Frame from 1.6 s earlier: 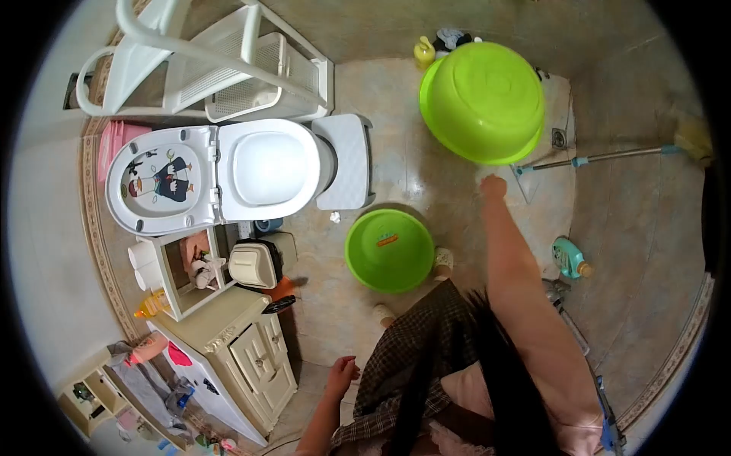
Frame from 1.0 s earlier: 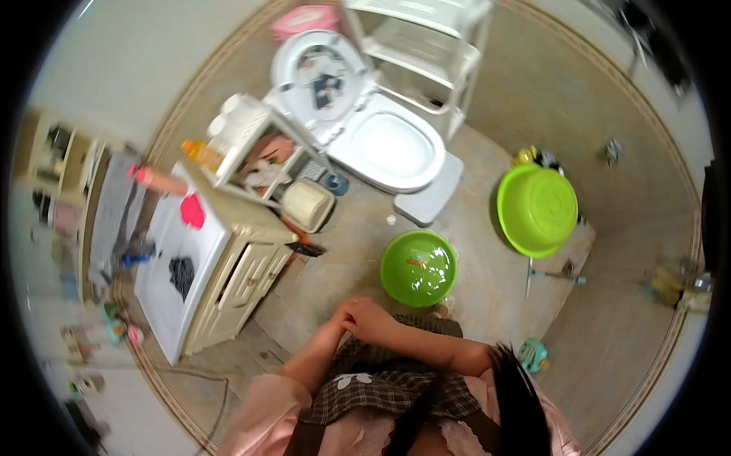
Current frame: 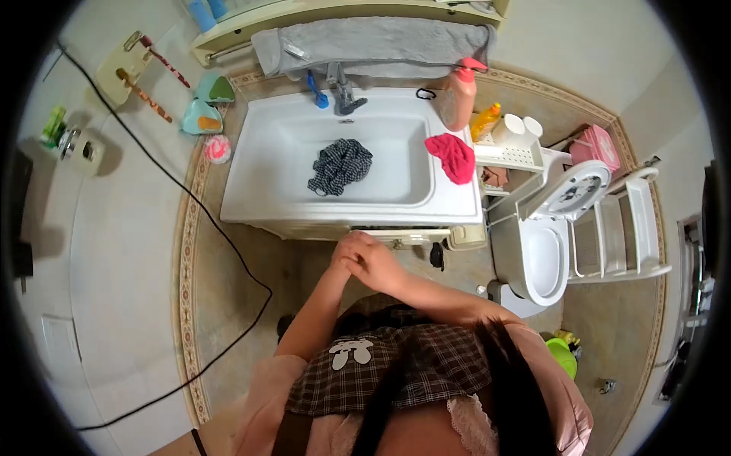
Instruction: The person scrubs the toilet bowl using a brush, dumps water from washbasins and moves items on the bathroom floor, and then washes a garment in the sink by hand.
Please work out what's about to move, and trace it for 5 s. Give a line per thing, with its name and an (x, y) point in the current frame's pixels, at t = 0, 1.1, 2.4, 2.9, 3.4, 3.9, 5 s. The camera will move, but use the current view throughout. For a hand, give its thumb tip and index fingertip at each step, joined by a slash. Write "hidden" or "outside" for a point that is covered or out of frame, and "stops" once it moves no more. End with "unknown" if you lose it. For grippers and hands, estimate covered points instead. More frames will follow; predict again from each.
black-and-white checkered garment: (340, 166) (315, 157) (349, 151) (331, 137) (300, 108) (287, 109) (342, 115)
left hand: (369, 246)/(371, 245) (311, 143)/(330, 145) (303, 146)/(302, 155) (271, 112)/(270, 115) (254, 33)/(267, 32) (225, 43)/(220, 35) (328, 142)/(332, 135)
right hand: (352, 262)/(350, 255) (298, 163)/(303, 158) (408, 151)/(403, 135) (403, 139)/(412, 131) (336, 149)/(347, 137) (345, 123)/(337, 122) (341, 65)/(335, 67)

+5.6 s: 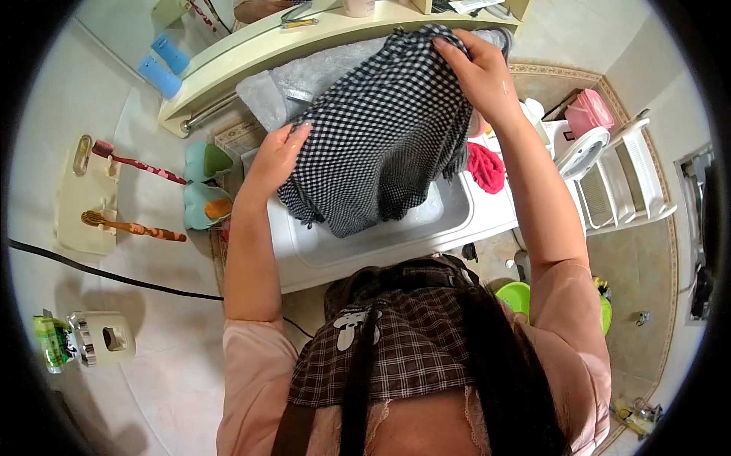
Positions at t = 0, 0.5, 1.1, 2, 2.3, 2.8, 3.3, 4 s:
black-and-white checkered garment: (377, 137) (380, 134) (424, 129) (362, 166) (343, 159) (346, 200) (378, 192) (425, 156)
left hand: (307, 125)/(310, 138) (311, 166)/(302, 160) (272, 146)/(271, 142) (340, 156)/(348, 165) (307, 160)/(303, 165) (355, 206)/(349, 185) (398, 203)/(391, 183) (463, 157)/(450, 143)
right hand: (439, 43)/(435, 42) (431, 40)/(431, 30) (430, 36)/(426, 32) (392, 184)/(393, 163) (396, 153)/(377, 131) (380, 252)/(351, 240) (391, 205)/(400, 218) (496, 77)/(502, 69)

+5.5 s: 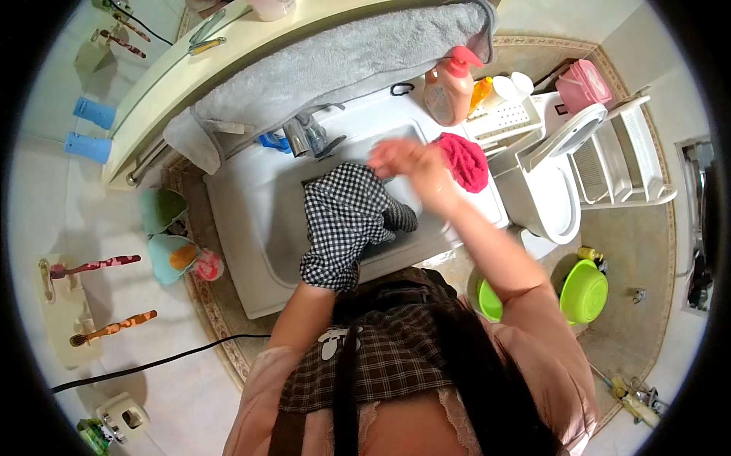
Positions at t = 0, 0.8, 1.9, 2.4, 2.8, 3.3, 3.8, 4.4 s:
black-and-white checkered garment: (345, 221) (338, 248) (362, 208) (330, 226) (343, 224) (336, 237) (342, 236) (337, 225)
left hand: (390, 210)/(375, 181) (353, 239)/(331, 223) (341, 224)/(334, 208) (305, 200)/(315, 196) (304, 207)/(322, 205) (317, 214)/(334, 213) (322, 211)/(345, 210) (312, 214)/(321, 208)
right hand: (393, 159)/(382, 147) (332, 226)/(346, 202) (365, 168)/(360, 173) (341, 213)/(340, 198) (312, 239)/(320, 228) (324, 214)/(335, 210) (332, 195)/(340, 198) (348, 199)/(344, 191)

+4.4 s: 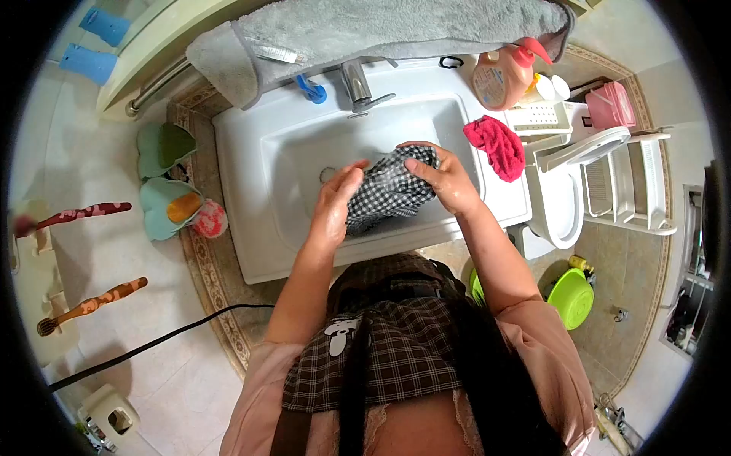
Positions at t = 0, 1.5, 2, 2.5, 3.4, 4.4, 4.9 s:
black-and-white checkered garment: (388, 190) (371, 191) (372, 192) (381, 192) (369, 173) (353, 187) (364, 188)
left hand: (361, 173)/(366, 169) (353, 161)/(369, 168) (355, 168)/(378, 173) (353, 160)/(357, 168) (349, 173)/(356, 178) (333, 160)/(352, 158) (342, 189)/(329, 165)
right hand: (409, 163)/(402, 153) (357, 180)/(372, 179) (356, 181)/(363, 179) (401, 143)/(405, 147) (346, 190)/(350, 186) (337, 177)/(349, 173) (386, 167)/(385, 150)

